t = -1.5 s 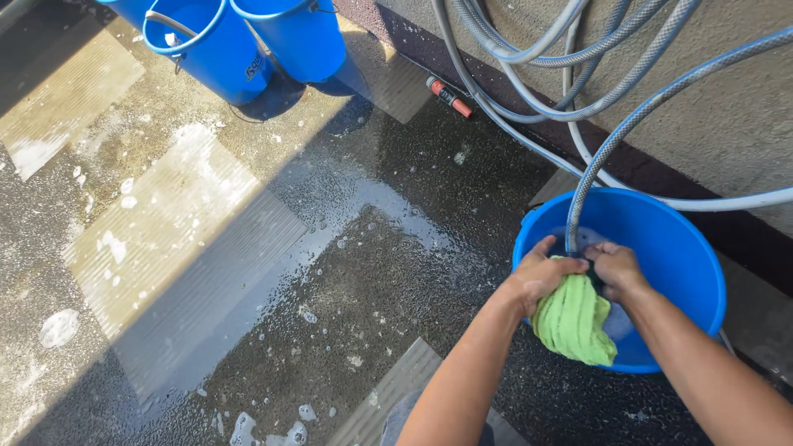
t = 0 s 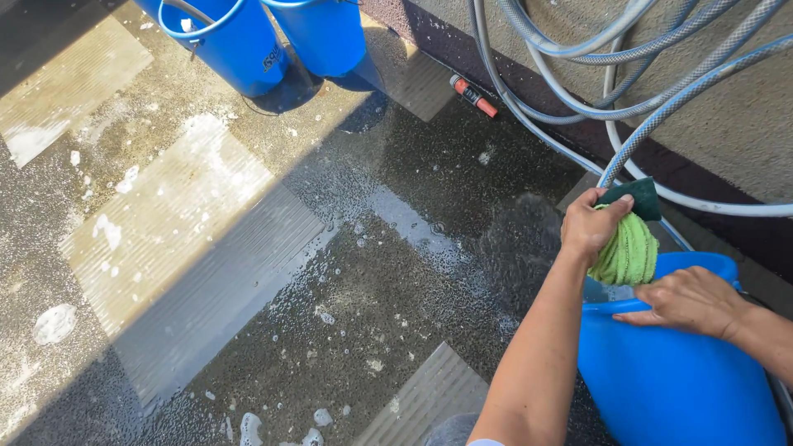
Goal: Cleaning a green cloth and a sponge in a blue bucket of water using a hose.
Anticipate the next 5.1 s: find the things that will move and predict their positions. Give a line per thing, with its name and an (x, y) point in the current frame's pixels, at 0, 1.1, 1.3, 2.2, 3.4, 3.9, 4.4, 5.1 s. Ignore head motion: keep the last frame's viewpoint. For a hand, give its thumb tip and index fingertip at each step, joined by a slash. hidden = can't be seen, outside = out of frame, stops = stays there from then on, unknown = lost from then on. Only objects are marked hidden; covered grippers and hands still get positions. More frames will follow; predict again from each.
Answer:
blue plastic bucket: (675, 359) (699, 346) (699, 352) (602, 292) (602, 292) (614, 295) (719, 356) (618, 258)
light green cloth: (623, 250) (606, 229) (607, 236) (680, 230) (660, 251) (616, 246) (623, 250) (649, 256)
dark green sponge: (633, 198) (622, 189) (629, 198) (622, 188) (620, 209) (602, 206) (623, 215) (622, 217)
grey and blue braided hose: (644, 130) (636, 131) (641, 133) (633, 105) (629, 120) (614, 118) (639, 129) (638, 132)
left hand: (632, 201)/(617, 202) (614, 190)/(607, 192) (622, 196)/(615, 200) (612, 187)/(604, 183) (610, 210)/(602, 208) (596, 209)/(584, 204) (619, 214)/(607, 212) (616, 218)/(606, 216)
right hand: (624, 322)/(652, 305) (620, 328)/(643, 298) (629, 337)/(645, 305) (606, 299)/(595, 297) (614, 364)/(624, 331) (610, 300)/(647, 283) (610, 337)/(628, 302) (641, 341)/(646, 331)

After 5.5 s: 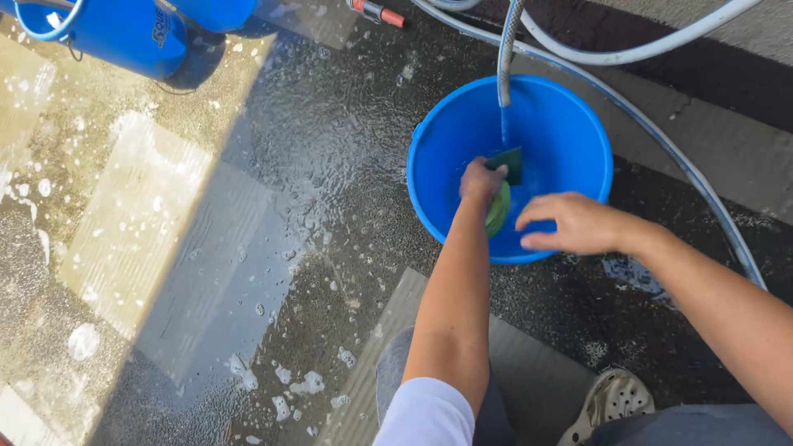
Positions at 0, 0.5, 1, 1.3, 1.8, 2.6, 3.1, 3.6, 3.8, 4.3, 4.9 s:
light green cloth: (497, 208) (471, 186) (471, 186) (471, 186) (474, 187) (490, 138) (480, 161) (477, 138) (488, 151) (491, 148) (495, 139)
dark green sponge: (508, 165) (555, 125) (552, 126) (527, 137) (508, 167) hidden hidden hidden hidden hidden hidden
left hand: (511, 169)/(492, 158) (553, 126)/(535, 115) (536, 103)/(528, 111) (507, 145)/(490, 142) (521, 166)/(502, 158) (480, 118)/(488, 128) (522, 158)/(513, 158) (488, 127)/(500, 140) (493, 143)/(506, 160) (513, 143)/(499, 136) (494, 142)/(506, 145)
right hand: (527, 246)/(520, 230) (542, 154)/(541, 151) (536, 138)/(543, 138) (527, 142)/(533, 127) (504, 134)/(511, 147) (491, 141)/(500, 128) (496, 118)/(499, 132) (506, 129)/(508, 117) (523, 136)/(529, 154) (526, 138)/(538, 138) (502, 160)/(512, 140)

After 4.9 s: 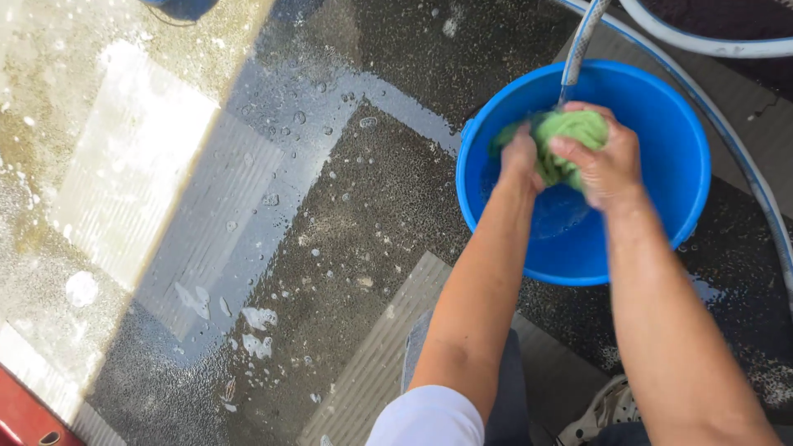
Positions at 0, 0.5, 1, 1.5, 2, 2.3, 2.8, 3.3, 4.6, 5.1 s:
light green cloth: (565, 142) (562, 104) (542, 149) (541, 119) (562, 129) (549, 164) (548, 114) (542, 134) (557, 143) (498, 136)
left hand: (529, 119)/(541, 123) (592, 101)/(573, 97) (540, 121)/(546, 134) (557, 110)/(530, 112) (528, 100)/(541, 109) (542, 109)/(538, 138) (534, 83)/(543, 92) (546, 92)/(537, 114) (536, 79)/(554, 102) (489, 56)/(508, 78)
right hand: (543, 148)/(558, 125) (550, 126)/(554, 109) (577, 108)/(572, 130) (566, 118)/(580, 120) (540, 143)/(550, 122) (549, 97)/(557, 113) (545, 142)/(554, 129) (561, 114)/(572, 121) (596, 98)/(598, 102) (550, 162)/(548, 143)

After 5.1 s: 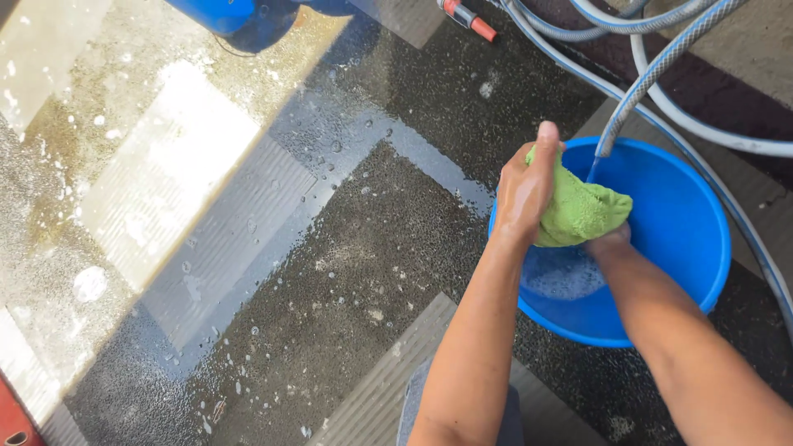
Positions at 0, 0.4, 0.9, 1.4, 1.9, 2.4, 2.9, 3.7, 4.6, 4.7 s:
blue plastic bucket: (612, 242) (612, 242) (612, 242) (606, 231) (677, 294) (735, 325) (741, 342) (696, 243) stops
light green cloth: (577, 208) (565, 255) (599, 256) (581, 231) (626, 172) (528, 178) (559, 168) (608, 268) stops
dark green sponge: hidden (595, 215) (633, 205) (633, 190) (673, 123) (556, 123) (611, 101) (700, 261) stops
grey and blue braided hose: (642, 87) (642, 87) (642, 87) (670, 74) (737, 18) (737, 18) (737, 18) outside outside outside
left hand: (550, 130)/(559, 149) (583, 205)/(546, 159) (632, 197)/(625, 187) (619, 139)/(563, 125) (656, 95)/(630, 120) (534, 104)/(526, 119) (578, 71)/(579, 88) (695, 59)/(676, 24) (628, 81)/(630, 38) (616, 89)/(619, 46)
right hand: (577, 227)/(575, 208) (559, 192)/(558, 190) (653, 222)/(654, 196) (612, 336)/(648, 333) (628, 293)/(660, 268) (636, 291)/(663, 262) (643, 303)/(670, 271) outside unknown

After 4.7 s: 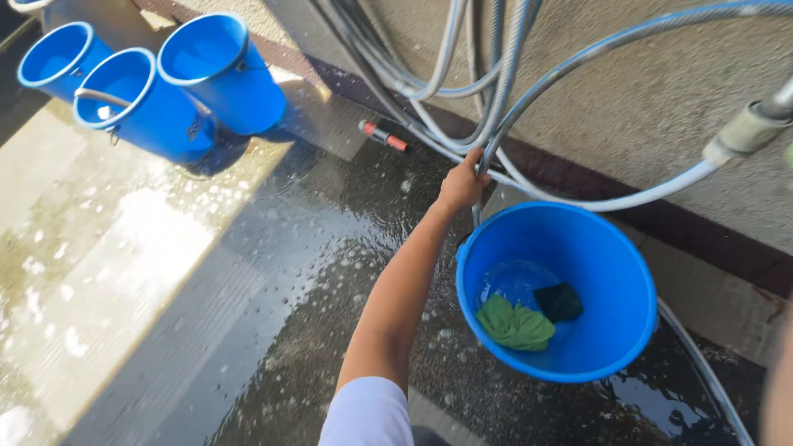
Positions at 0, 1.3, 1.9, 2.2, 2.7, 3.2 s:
grey and blue braided hose: (527, 99) (476, 123) (470, 134) (471, 133) (469, 145) (449, 143)
light green cloth: hidden (442, 270) (431, 258) (438, 257) (443, 268) (443, 249)
left hand: (488, 179)/(482, 150) (463, 181)/(458, 150) (422, 211)/(422, 188) (438, 250)/(430, 225) (459, 244)/(442, 218) (448, 228)/(444, 217)
right hand: (792, 109)/(762, 103) (445, 197)/(443, 200) (433, 183)/(437, 192) (432, 177)/(437, 190) (430, 192)/(457, 192) (416, 182)/(433, 192)

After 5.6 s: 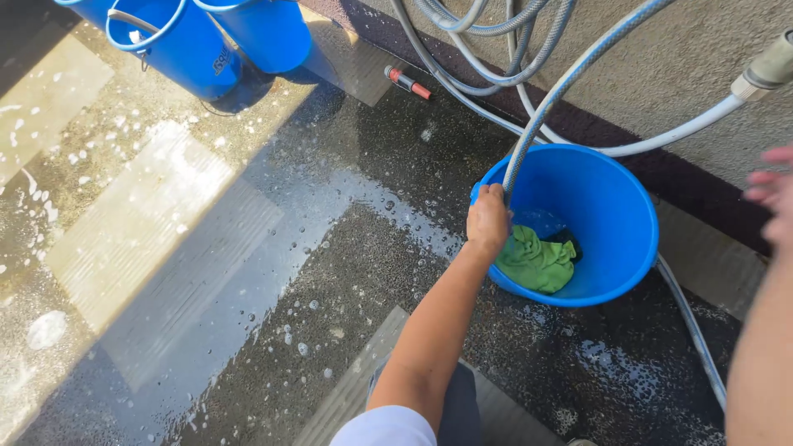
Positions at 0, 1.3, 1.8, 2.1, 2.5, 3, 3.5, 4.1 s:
grey and blue braided hose: (538, 119) (545, 134) stops
left hand: (506, 216)/(499, 199) (528, 212)/(514, 197) stops
right hand: (773, 172)/(772, 168) (605, 225)/(657, 191) stops

